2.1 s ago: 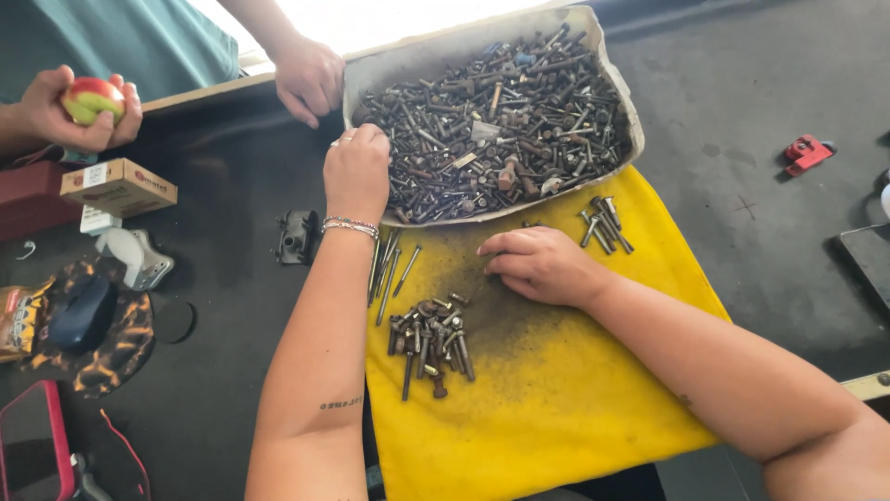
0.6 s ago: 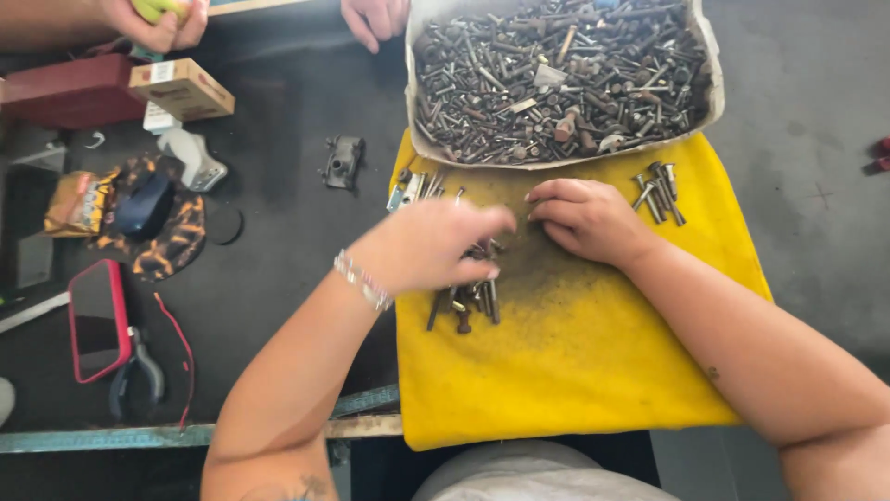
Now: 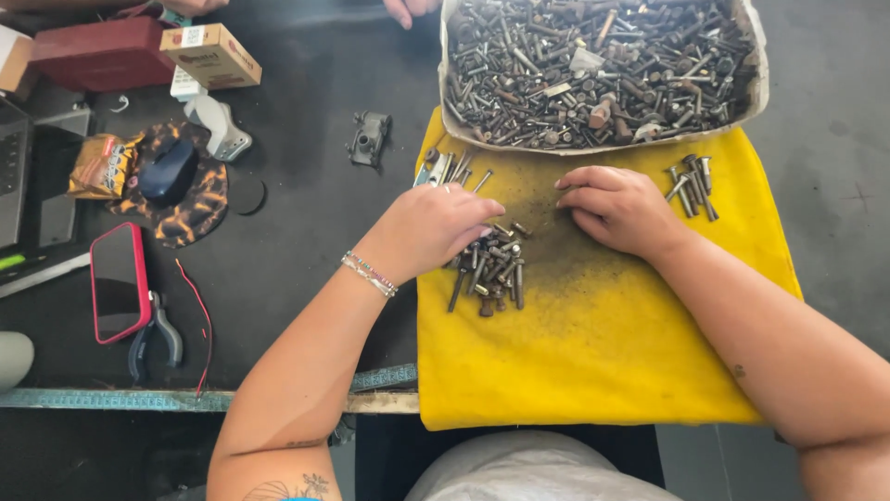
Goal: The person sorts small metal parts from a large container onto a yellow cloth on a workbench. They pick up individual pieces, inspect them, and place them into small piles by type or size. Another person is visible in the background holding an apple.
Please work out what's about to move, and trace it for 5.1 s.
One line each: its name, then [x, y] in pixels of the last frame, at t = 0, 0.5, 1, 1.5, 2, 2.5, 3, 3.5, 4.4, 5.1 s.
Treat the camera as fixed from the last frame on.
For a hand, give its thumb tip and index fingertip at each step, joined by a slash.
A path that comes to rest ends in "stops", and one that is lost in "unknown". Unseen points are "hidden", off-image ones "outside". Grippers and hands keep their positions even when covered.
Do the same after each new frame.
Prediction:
left hand: [484, 228]/[496, 210] [496, 307]/[508, 277] [492, 305]/[506, 285] [499, 293]/[496, 279] [508, 285]/[494, 276] [518, 285]/[503, 270] [508, 291]/[504, 274] [533, 336]/[535, 292] [529, 319]/[537, 274] [525, 139]/[530, 107]

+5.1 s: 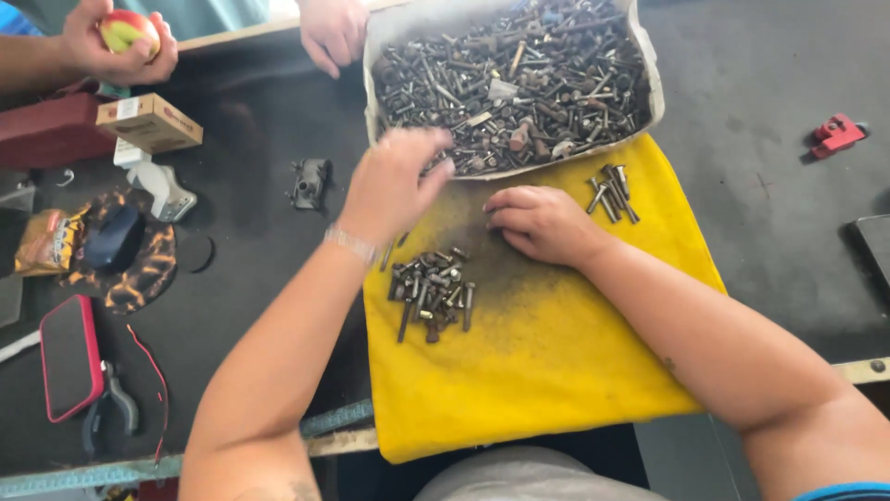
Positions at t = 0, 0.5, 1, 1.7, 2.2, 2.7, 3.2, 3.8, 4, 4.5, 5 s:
left hand: [450, 170]/[450, 141] [444, 92]/[442, 58] [454, 75]/[450, 52] [475, 88]/[448, 68] [471, 138]/[444, 96] [428, 306]/[427, 251] [373, 239]/[395, 206] [375, 270]/[424, 219] [451, 313]/[455, 247] [479, 339]/[488, 300] [568, 456]/[597, 389]

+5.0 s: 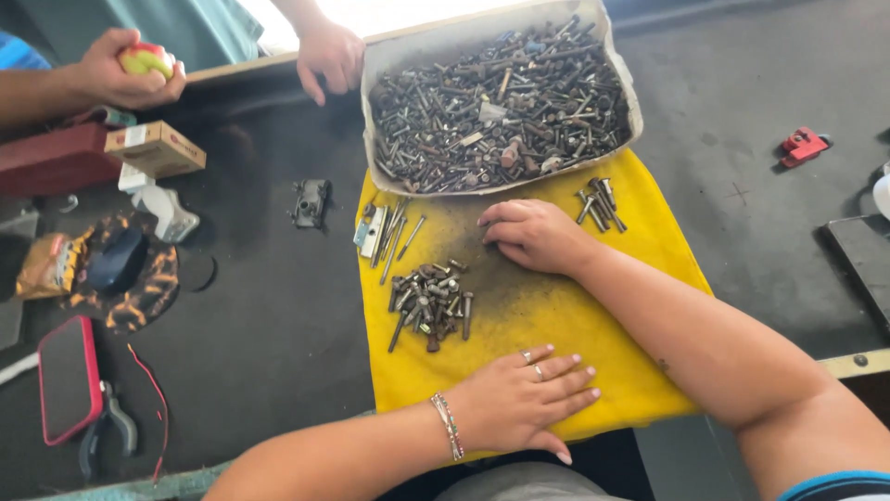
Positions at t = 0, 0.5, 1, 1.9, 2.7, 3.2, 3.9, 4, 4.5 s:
left hand: [571, 459]/[595, 391] [524, 374]/[562, 309] [543, 396]/[572, 333] [545, 436]/[579, 401] stops
right hand: [494, 238]/[488, 241] [493, 241]/[486, 239] [489, 240]/[486, 240] [494, 227]/[486, 220] [562, 93]/[556, 79] [540, 83]/[542, 74] [428, 317]/[405, 302] [431, 319]/[408, 304] [483, 216]/[467, 204]

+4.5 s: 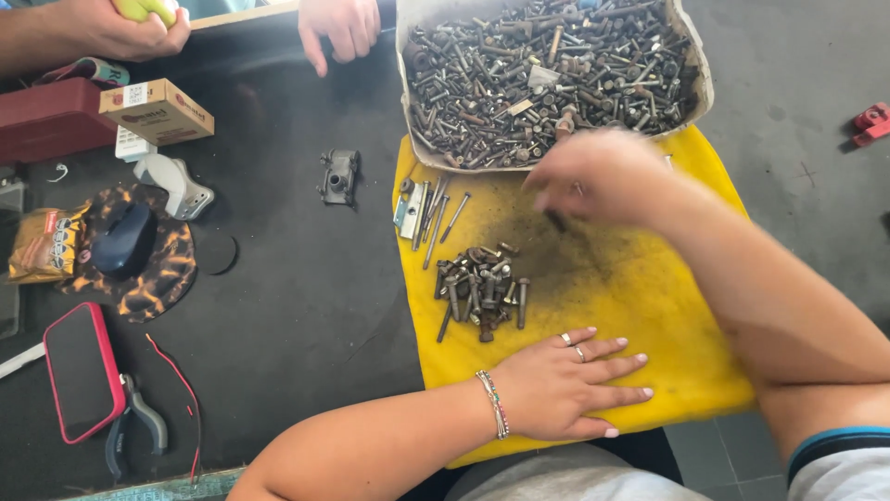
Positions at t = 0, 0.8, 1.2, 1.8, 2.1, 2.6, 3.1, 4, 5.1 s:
small gray bolt: hidden [612, 103] [589, 103] [482, 278] hidden hidden hidden hidden hidden
right hand: [547, 199]/[527, 185] [611, 109]/[611, 96] [597, 97]/[591, 103] [487, 287]/[494, 279] [538, 167]/[530, 156] [603, 103]/[596, 91] [573, 90]/[556, 76] [580, 101]/[566, 70] [521, 243]/[500, 212]

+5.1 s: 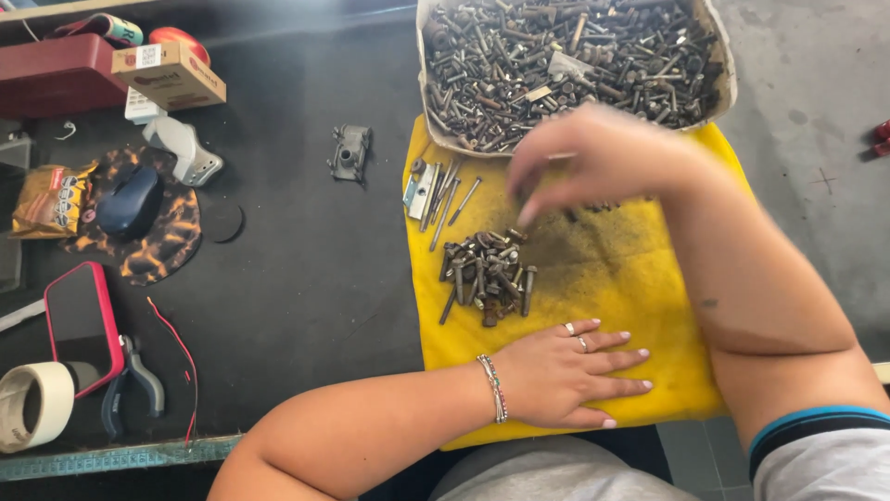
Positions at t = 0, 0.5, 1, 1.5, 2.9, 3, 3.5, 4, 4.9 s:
silver-headed short bolt: hidden hidden [576, 82] [578, 90] [571, 198] stops
right hand: [530, 226]/[511, 194] [483, 267]/[469, 249] [575, 91]/[574, 71] [582, 98]/[570, 59] [579, 92]/[573, 77] [581, 91]/[580, 78] [576, 94]/[576, 73] [577, 91]/[575, 74] [494, 279]/[475, 274]

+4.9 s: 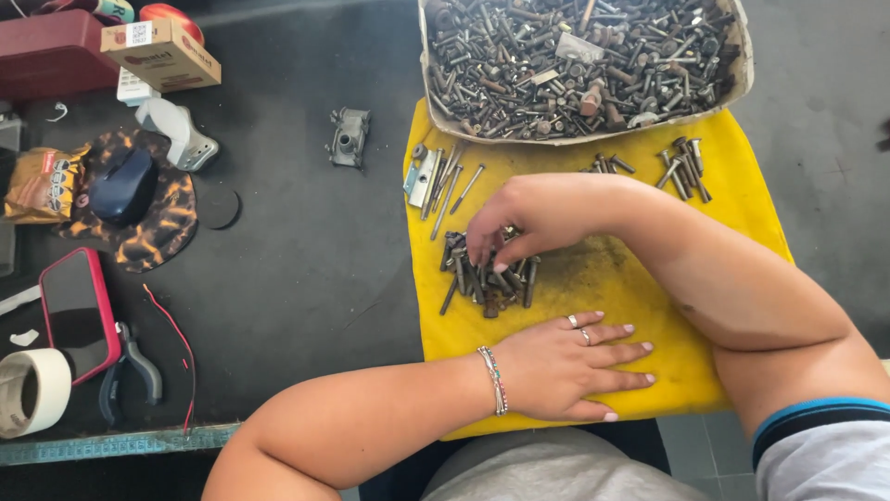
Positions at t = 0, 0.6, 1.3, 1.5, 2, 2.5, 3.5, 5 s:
short dark hex bolt: hidden hidden [619, 70] [614, 50] [572, 60] hidden hidden hidden
left hand: [612, 416]/[649, 378] [610, 417]/[647, 379] [611, 418]/[648, 379] [612, 418]/[647, 380] [611, 417]/[648, 379] [611, 416]/[648, 379] [612, 419]/[649, 380] [502, 32]/[512, 43]
right hand: [496, 269]/[476, 264] [636, 49]/[636, 37] [611, 74]/[625, 65] [609, 48]/[618, 51] [573, 60]/[580, 88] [483, 265]/[478, 254] [517, 206]/[492, 197] [554, 224]/[538, 214]

